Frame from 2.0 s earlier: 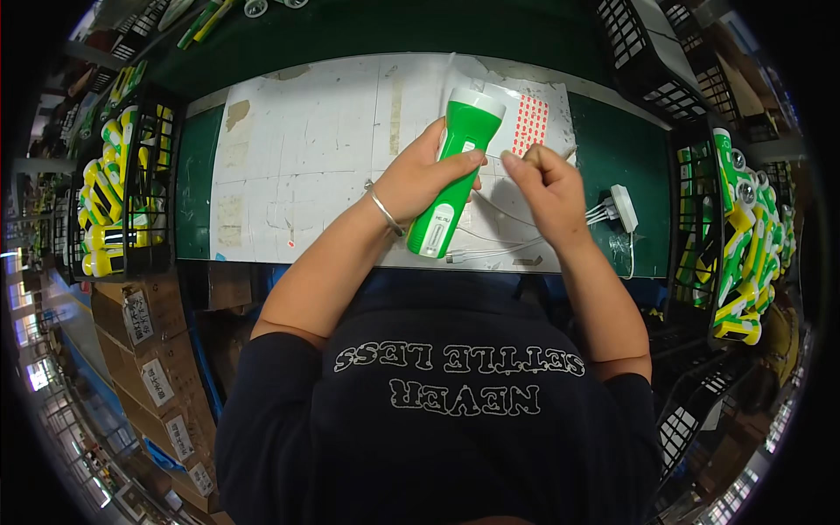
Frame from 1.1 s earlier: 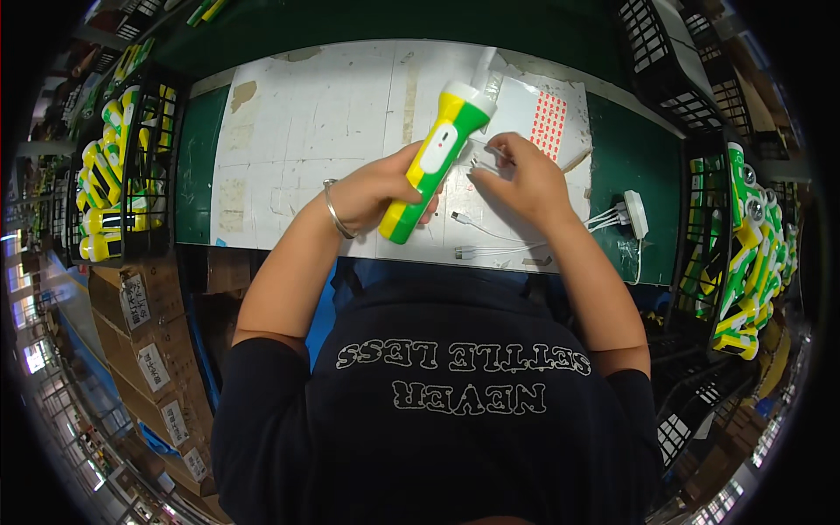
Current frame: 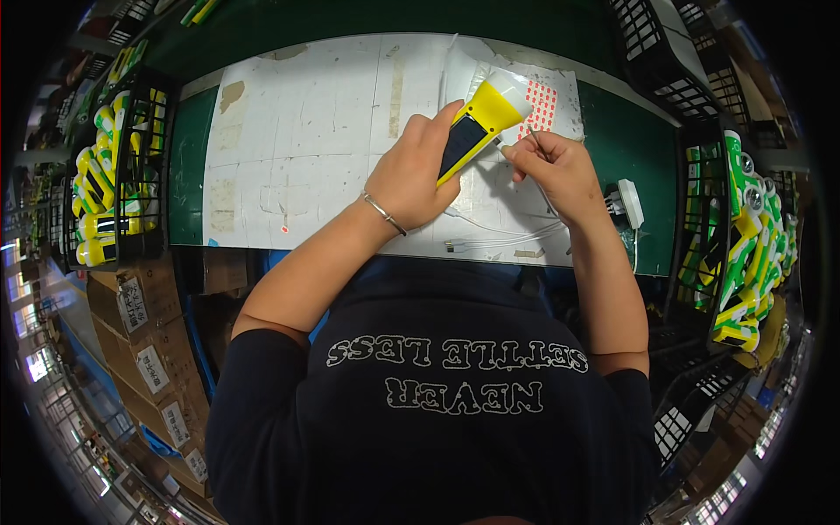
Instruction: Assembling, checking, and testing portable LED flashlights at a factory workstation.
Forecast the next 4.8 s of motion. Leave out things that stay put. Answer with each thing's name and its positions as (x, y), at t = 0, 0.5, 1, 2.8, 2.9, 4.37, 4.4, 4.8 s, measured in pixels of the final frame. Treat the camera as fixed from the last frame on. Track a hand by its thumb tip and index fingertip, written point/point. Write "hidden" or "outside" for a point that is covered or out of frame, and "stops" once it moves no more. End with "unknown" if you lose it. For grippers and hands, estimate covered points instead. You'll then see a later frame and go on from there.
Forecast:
green and yellow flashlight: (466, 138) (430, 117) (96, 161) hidden hidden hidden hidden hidden
green and yellow flashlight: hidden hidden outside (473, 135) (470, 137) (454, 162) (453, 162) (460, 190)
white USB charging cable: (545, 197) (522, 176) (498, 166) (527, 201) stops
left hand: (454, 181)/(454, 108) (426, 143)/(401, 80) (110, 165)/(88, 176) (467, 95)/(489, 111) (464, 95)/(487, 113) (475, 141)/(474, 124) (475, 144)/(474, 127) (494, 178)/(493, 157)
right hand: (506, 154)/(509, 161) (495, 157)/(505, 170) (485, 175)/(490, 155) (454, 224)/(451, 215) (468, 223)/(459, 218) (510, 138)/(539, 165) (516, 132)/(539, 156) (519, 125)/(507, 124)

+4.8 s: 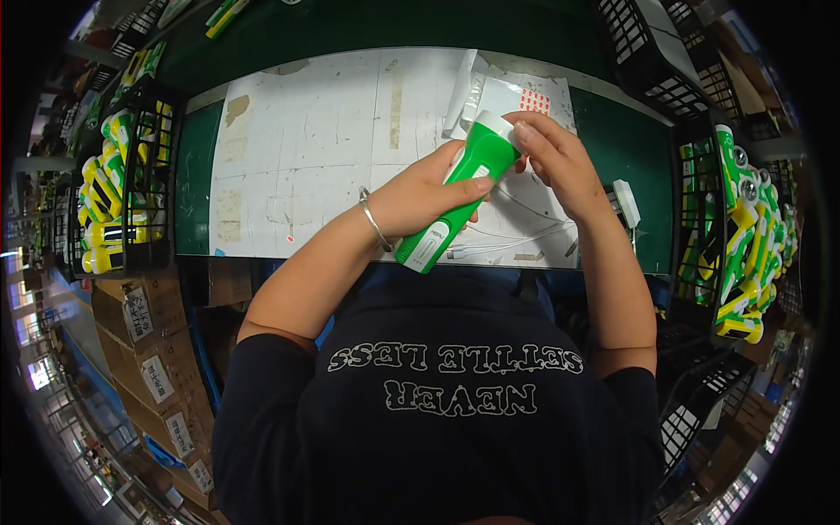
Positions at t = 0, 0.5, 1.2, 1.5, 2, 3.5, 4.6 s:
green and yellow flashlight: (458, 193) (446, 170) (436, 162) (454, 155) (460, 148) (445, 165) (361, 145)
white USB charging cable: (525, 207) (525, 207) (496, 167) (511, 170) (515, 176) (508, 192) (484, 186)
left hand: (490, 182)/(490, 164) (386, 208)/(390, 167) (452, 201)/(440, 156) (463, 196)/(440, 139) (452, 182)/(445, 120) (407, 183)/(485, 166) (374, 194)/(420, 104)
right hand: (513, 131)/(502, 132) (529, 194)/(523, 126) (480, 160)/(488, 153) (488, 159)/(491, 162) (489, 158)/(494, 167) (498, 176)/(499, 177) (492, 181)/(491, 183)

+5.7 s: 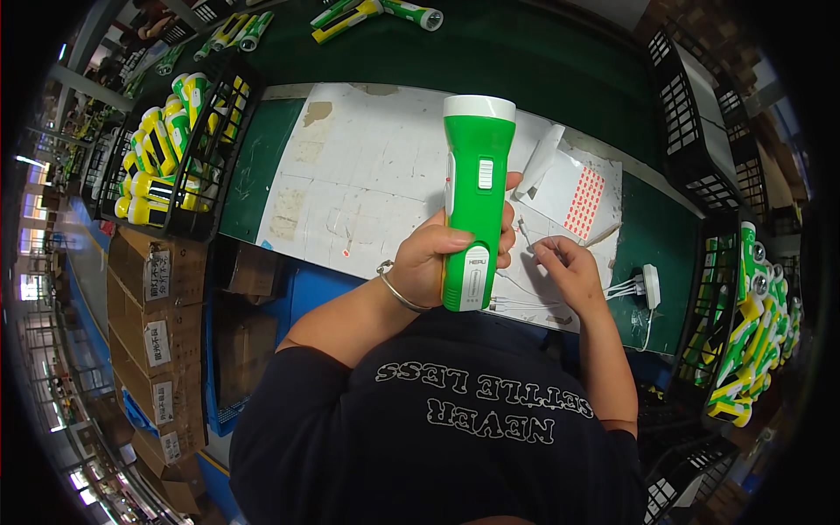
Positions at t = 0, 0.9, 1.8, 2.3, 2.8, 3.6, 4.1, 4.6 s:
green and yellow flashlight: (475, 201) (443, 199) (513, 286) (509, 290) (509, 289) (513, 290) (443, 254) (345, 240)
white USB charging cable: (533, 249) (547, 278) stops
left hand: (458, 239)/(511, 179) (414, 196)/(460, 167) (520, 259)/(539, 260) (521, 260)/(527, 271) (523, 260)/(521, 277) (512, 279)/(519, 273) (444, 279)/(455, 231) (356, 261)/(353, 213)
right hand: (538, 250)/(536, 251) (549, 233)/(547, 218) (575, 246)/(547, 203) (569, 252)/(545, 211) (575, 251)/(551, 205) (579, 228)/(536, 197) (535, 198)/(509, 178) (481, 225)/(464, 201)

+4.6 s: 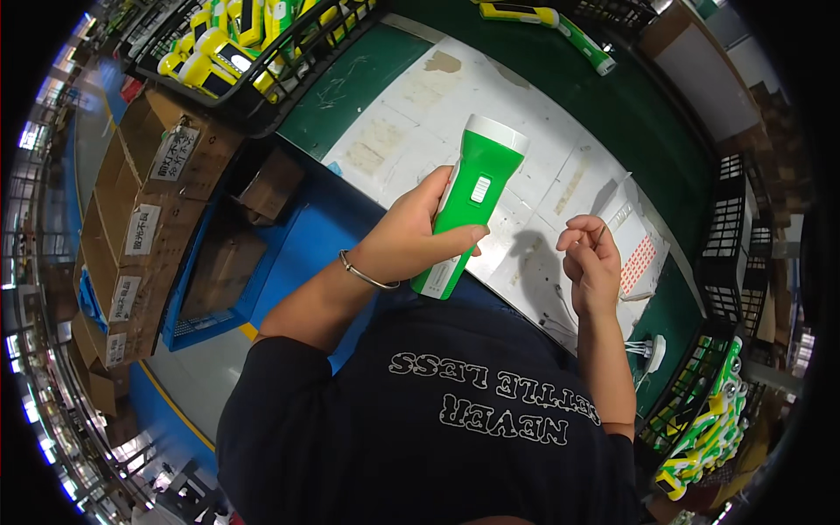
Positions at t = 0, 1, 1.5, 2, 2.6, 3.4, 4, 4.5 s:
green and yellow flashlight: (518, 13) (518, 13) (518, 13) (540, 27) (640, 211) (608, 266) stops
left hand: (477, 235)/(480, 184) (117, 174)/(124, 178) outside (518, 39)/(520, 12) (638, 182)/(638, 187) (622, 242)/(616, 250) (624, 226)/(618, 241) (616, 250)/(615, 249)
right hand: (573, 250)/(569, 222) (552, 254)/(547, 234) (543, 276)/(533, 263) (527, 303)/(524, 292) (545, 301)/(541, 290) (595, 313)/(582, 312) (561, 339)/(581, 342) (605, 285)/(612, 313)

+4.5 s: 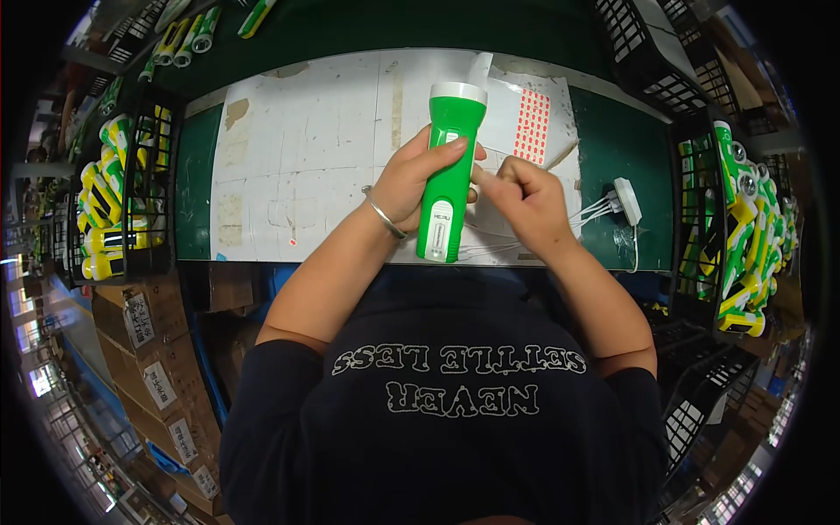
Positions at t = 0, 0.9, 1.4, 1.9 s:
green and yellow flashlight: (448, 172) (439, 187) (415, 186) (414, 166)
white USB charging cable: (575, 214) (575, 214) (482, 177) (488, 185)
left hand: (457, 140)/(470, 135) (390, 230)/(402, 188) (376, 243)/(425, 158) (390, 215)/(427, 133)
right hand: (479, 181)/(516, 202) (499, 209)/(491, 138) (466, 177)/(474, 166) (472, 183)/(480, 176)

